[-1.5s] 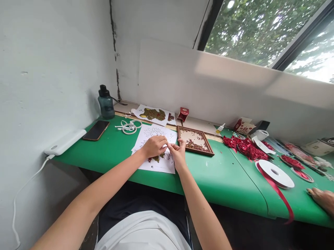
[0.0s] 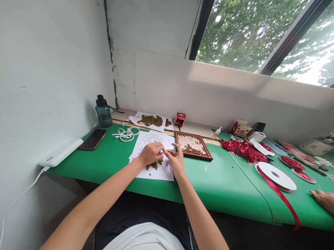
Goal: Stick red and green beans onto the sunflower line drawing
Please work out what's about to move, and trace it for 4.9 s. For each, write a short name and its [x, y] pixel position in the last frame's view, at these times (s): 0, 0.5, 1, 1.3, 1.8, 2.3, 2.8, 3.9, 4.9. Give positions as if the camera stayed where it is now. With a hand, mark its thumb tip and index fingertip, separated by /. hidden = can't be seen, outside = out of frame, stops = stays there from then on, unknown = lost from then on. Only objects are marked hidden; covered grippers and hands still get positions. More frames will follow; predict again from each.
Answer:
left hand: [161, 151]/[163, 152] [161, 151]/[162, 152] [162, 152]/[163, 152] [162, 151]/[163, 152] [163, 150]/[162, 152] [164, 151]/[162, 154] stops
right hand: [164, 150]/[172, 145] [164, 151]/[171, 145] [165, 151]/[172, 145] [165, 151]/[172, 145] [164, 151]/[171, 145] [165, 152]/[170, 145] [165, 153]/[170, 146] [165, 163]/[162, 154] [166, 162]/[161, 156]

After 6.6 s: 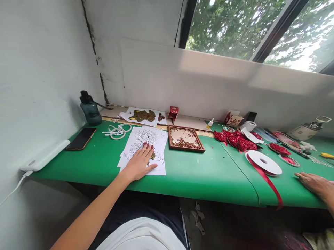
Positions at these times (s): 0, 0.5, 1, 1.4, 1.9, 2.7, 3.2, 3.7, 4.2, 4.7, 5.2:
pinch of red beans: hidden hidden hidden [157, 147] [151, 153] [150, 154] [151, 152] [150, 153] [153, 153] [155, 152] [157, 152]
left hand: [156, 164]/[153, 149] [151, 162]/[151, 149] [150, 162]/[150, 150] [147, 156]/[150, 150] [150, 154]/[152, 153] [149, 153]/[150, 154] [149, 154]/[150, 155] [149, 153]/[150, 155] [153, 155]/[155, 145] [156, 156]/[155, 147] [145, 152]/[150, 145]
right hand: [320, 172]/[297, 178] [179, 138]/[177, 139] unknown

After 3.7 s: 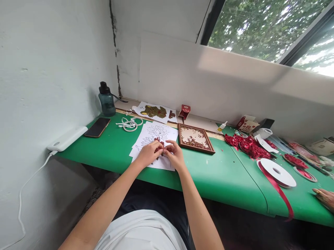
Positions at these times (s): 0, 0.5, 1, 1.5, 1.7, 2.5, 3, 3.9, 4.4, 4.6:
left hand: [162, 149]/[162, 151] [165, 151]/[167, 142] [167, 152]/[166, 144] [158, 147]/[163, 142] [159, 150]/[164, 150] [158, 149]/[161, 142] [154, 148]/[158, 145] [164, 153]/[166, 145] stops
right hand: [163, 149]/[166, 142] [177, 145]/[180, 141] [176, 145]/[179, 141] [169, 148]/[172, 141] [168, 150]/[172, 141] stops

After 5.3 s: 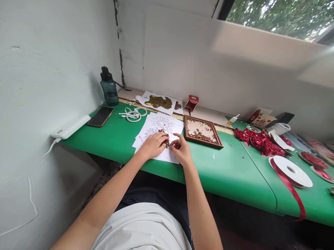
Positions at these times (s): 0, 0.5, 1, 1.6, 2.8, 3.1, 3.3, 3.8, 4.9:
left hand: [165, 143]/[170, 140] [163, 144]/[169, 146] [163, 144]/[170, 146] [163, 145]/[169, 147] [173, 148]/[171, 135] [173, 148]/[170, 136] [172, 147]/[170, 134] [175, 142]/[174, 126] [190, 145]/[204, 147]
right hand: [172, 147]/[173, 135] [172, 146]/[173, 135] [172, 145]/[173, 136] [172, 145]/[172, 138] [191, 134]/[191, 129] [193, 131]/[190, 130] [194, 131]/[190, 130] [210, 114]/[214, 114] [203, 114]/[200, 114]

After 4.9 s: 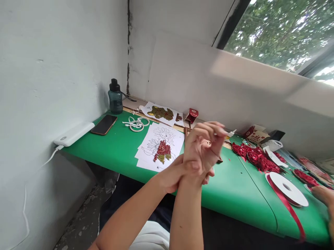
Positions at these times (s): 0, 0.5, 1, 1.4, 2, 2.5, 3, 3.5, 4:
left hand: [198, 162]/[209, 163] [180, 164]/[192, 161] [182, 164]/[192, 159] [186, 165]/[196, 162] [166, 151]/[168, 147] [167, 151]/[171, 151] [166, 155]/[170, 155] stops

